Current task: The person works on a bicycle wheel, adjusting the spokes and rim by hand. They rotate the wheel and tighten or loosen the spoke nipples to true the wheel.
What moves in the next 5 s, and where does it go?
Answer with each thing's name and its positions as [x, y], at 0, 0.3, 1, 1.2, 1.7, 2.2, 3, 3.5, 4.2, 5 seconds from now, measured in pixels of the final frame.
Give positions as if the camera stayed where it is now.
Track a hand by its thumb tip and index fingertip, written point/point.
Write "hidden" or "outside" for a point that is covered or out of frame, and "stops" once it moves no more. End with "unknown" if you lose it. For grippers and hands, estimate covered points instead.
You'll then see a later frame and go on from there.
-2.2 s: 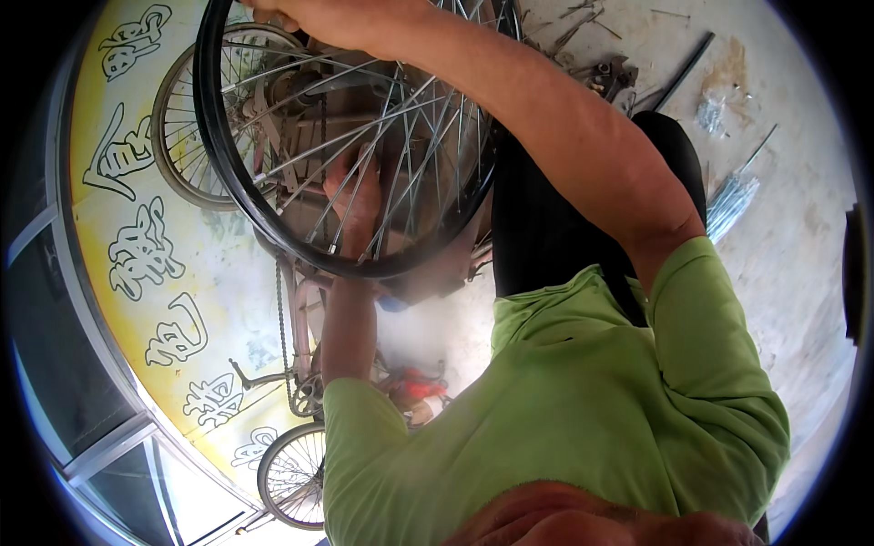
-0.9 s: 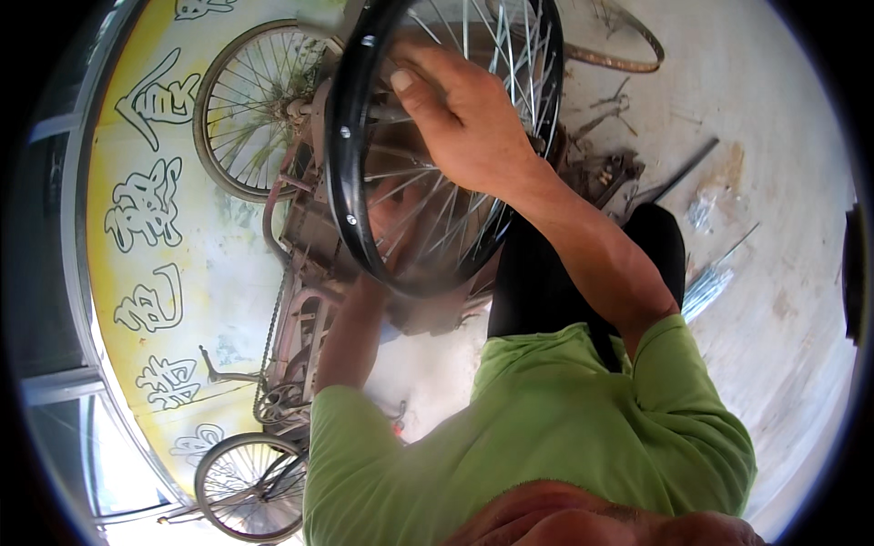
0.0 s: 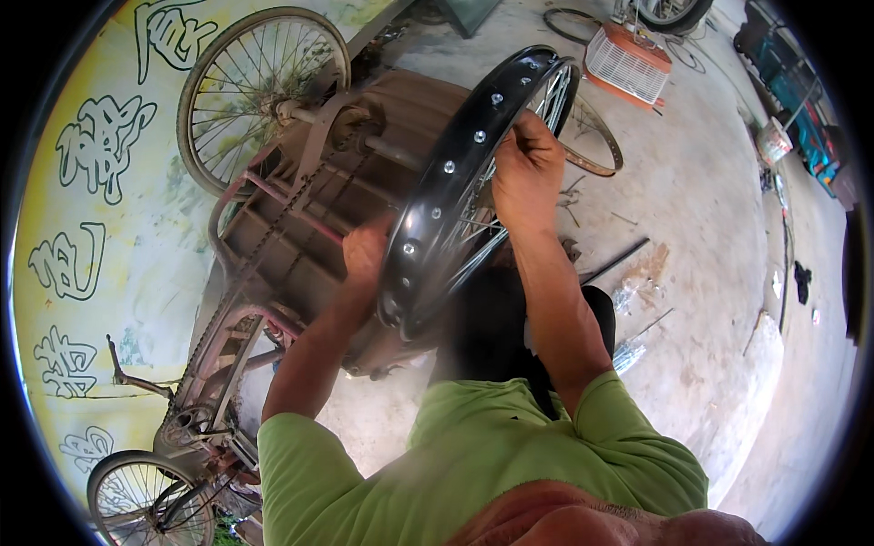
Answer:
left hand: [411, 238]/[403, 230] [409, 237]/[404, 226] [399, 236]/[394, 228] [397, 237]/[391, 229] [390, 234]/[384, 232] [387, 232]/[383, 230] [385, 233]/[383, 231] [385, 230]/[384, 231] [387, 233]/[385, 233] [394, 235]/[391, 228]
right hand: [492, 119]/[483, 109] [502, 108]/[492, 101] [501, 98]/[496, 92] [501, 95]/[493, 92] [499, 100]/[492, 93] [493, 100]/[485, 93] [494, 100]/[492, 91] [493, 106]/[484, 99] [495, 107]/[491, 99] [510, 130]/[512, 111]

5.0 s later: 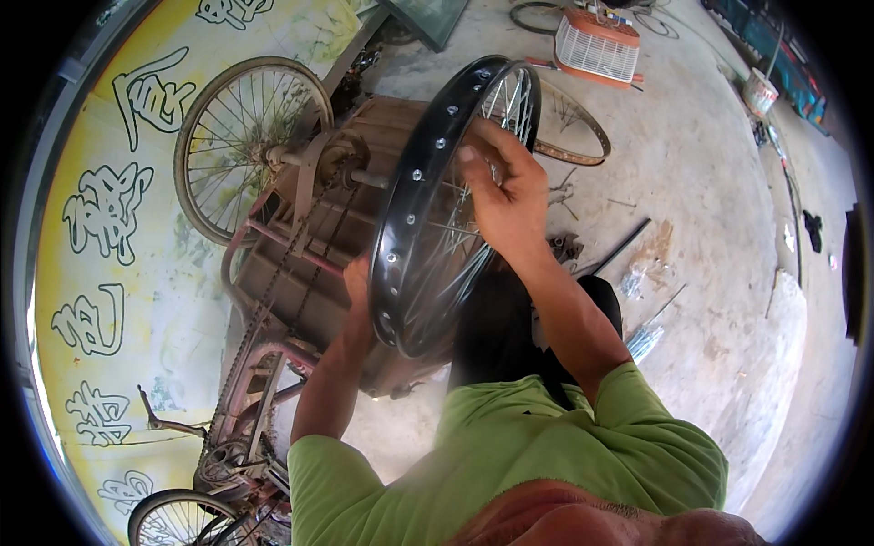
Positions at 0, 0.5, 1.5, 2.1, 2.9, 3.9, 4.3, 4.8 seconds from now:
black-rimmed spoked wheel: [455, 205] [456, 204] [464, 202] [463, 202] [458, 209] [454, 208] [482, 208] [464, 201]
left hand: [394, 258]/[390, 252] [393, 260]/[391, 252] [399, 248]/[394, 248] [391, 250]/[382, 246] [388, 249]/[380, 244] stops
right hand: [468, 147]/[468, 128] [448, 155]/[441, 145] [489, 119]/[482, 104] [439, 113]/[433, 105] [423, 139]/[414, 131] [424, 113]/[418, 87] [482, 113]/[478, 99] [428, 133]/[420, 128]

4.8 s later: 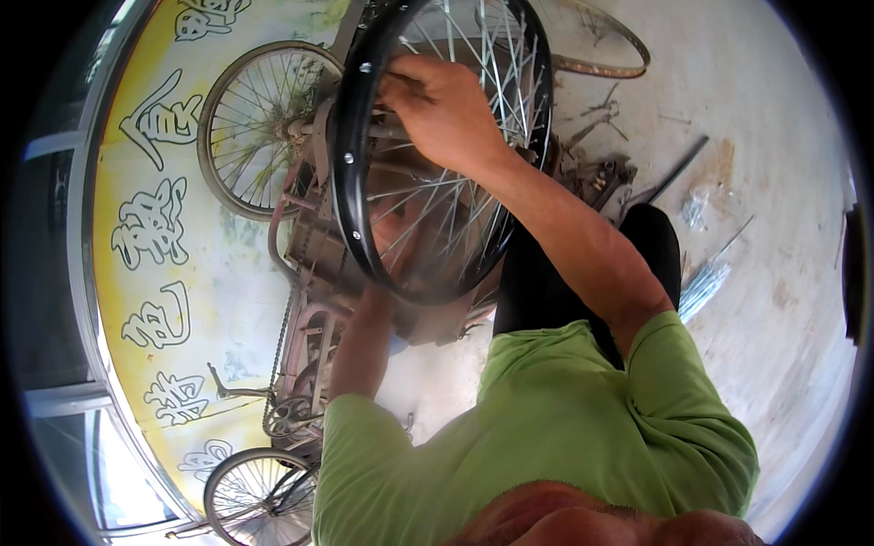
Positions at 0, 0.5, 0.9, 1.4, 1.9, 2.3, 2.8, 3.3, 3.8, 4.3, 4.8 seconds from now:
black-rimmed spoked wheel: [442, 139] [434, 148] [434, 151] [438, 151] [440, 144] [435, 145] [434, 147] [437, 149] [439, 149] [441, 151] [440, 160]
left hand: [414, 196]/[405, 186] [421, 201]/[415, 194] [423, 203]/[419, 202] [429, 200]/[422, 198] [428, 199]/[419, 199] [426, 194]/[418, 202] [422, 201]/[418, 198] [429, 197]/[425, 201] [430, 199]/[422, 204] [424, 198]/[419, 194] [417, 195]/[411, 189]
right hand: [379, 81]/[374, 78] [392, 82]/[384, 74] [398, 77]/[393, 75] [410, 73]/[401, 72] [401, 90]/[391, 83] [402, 83]/[392, 78] [406, 87]/[396, 81] [417, 79]/[416, 81] [422, 79]/[421, 76] [418, 67]/[419, 64] [422, 95]/[414, 85]

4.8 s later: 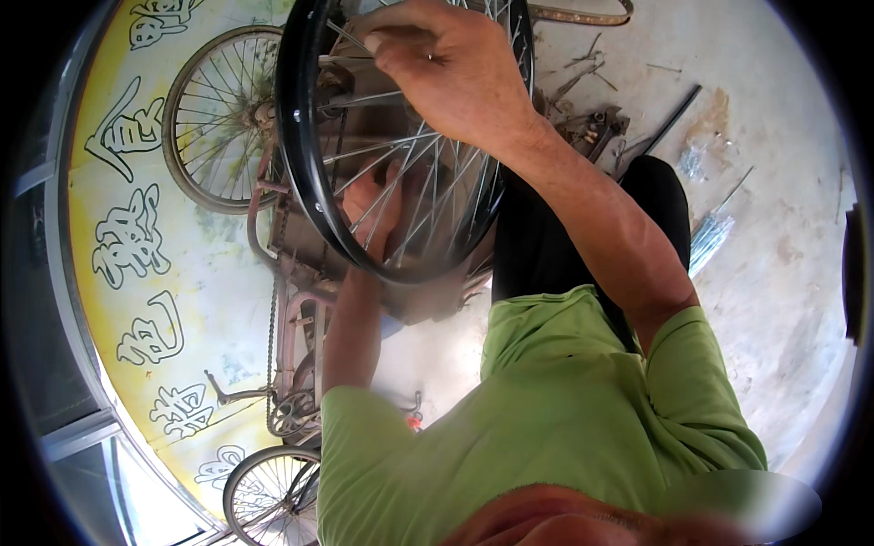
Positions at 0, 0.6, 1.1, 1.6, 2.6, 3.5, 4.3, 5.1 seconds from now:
black-rimmed spoked wheel: [407, 116] [415, 110] [414, 105] [408, 108] [408, 102] [410, 100] [409, 96] [413, 106]
right hand: [376, 45]/[367, 38] [312, 79]/[309, 69] [338, 70]/[339, 45] [323, 134]/[317, 119] outside [374, 9]/outside [335, 14]/[336, 10] [327, 8]/[338, 8]

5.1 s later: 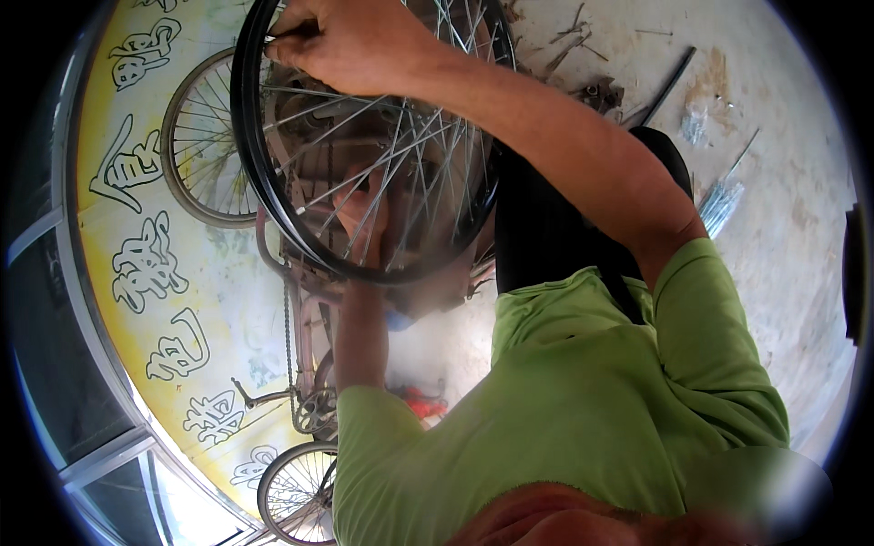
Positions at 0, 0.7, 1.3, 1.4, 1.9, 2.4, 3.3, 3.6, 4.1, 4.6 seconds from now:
black-rimmed spoked wheel: [377, 116] [374, 110] [372, 108] [371, 107] [367, 109] [364, 119] [372, 113] [375, 106] [391, 97] [409, 99]
left hand: [379, 168]/[368, 164] [378, 171]/[371, 164] [380, 164]/[372, 163] [380, 162]/[372, 161] [388, 157]/[380, 156] [392, 153]/[383, 151] [384, 159]/[374, 155] [382, 164]/[372, 159] [387, 161]/[377, 152] [379, 165]/[372, 156]
right hand: [273, 41]/[287, 35] [275, 59]/[276, 47] [307, 72]/[307, 46] [300, 94]/[296, 72] [280, 101]/[280, 82] [284, 91]/[291, 74] [305, 90]/[300, 80] [291, 90]/[294, 76] [301, 79]/[301, 67] [296, 90]/[297, 77]

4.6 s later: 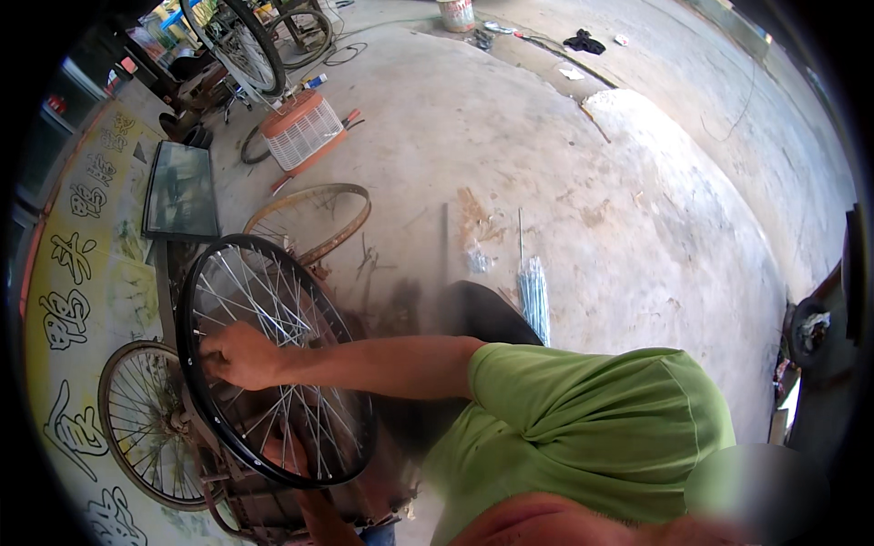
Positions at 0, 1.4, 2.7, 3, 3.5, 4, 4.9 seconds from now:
black-rimmed spoked wheel: [277, 360] [237, 309] [259, 388] stops
left hand: [282, 424]/[275, 421] [483, 308]/[499, 213] [198, 377]/[188, 354] [199, 381]/[192, 359] stops
right hand: [212, 367]/[209, 359] [214, 369]/[211, 362] [219, 357]/[214, 351] [222, 356]/[219, 356] [224, 358]/[224, 357] [222, 359]/[225, 359] [227, 343]/[227, 347]

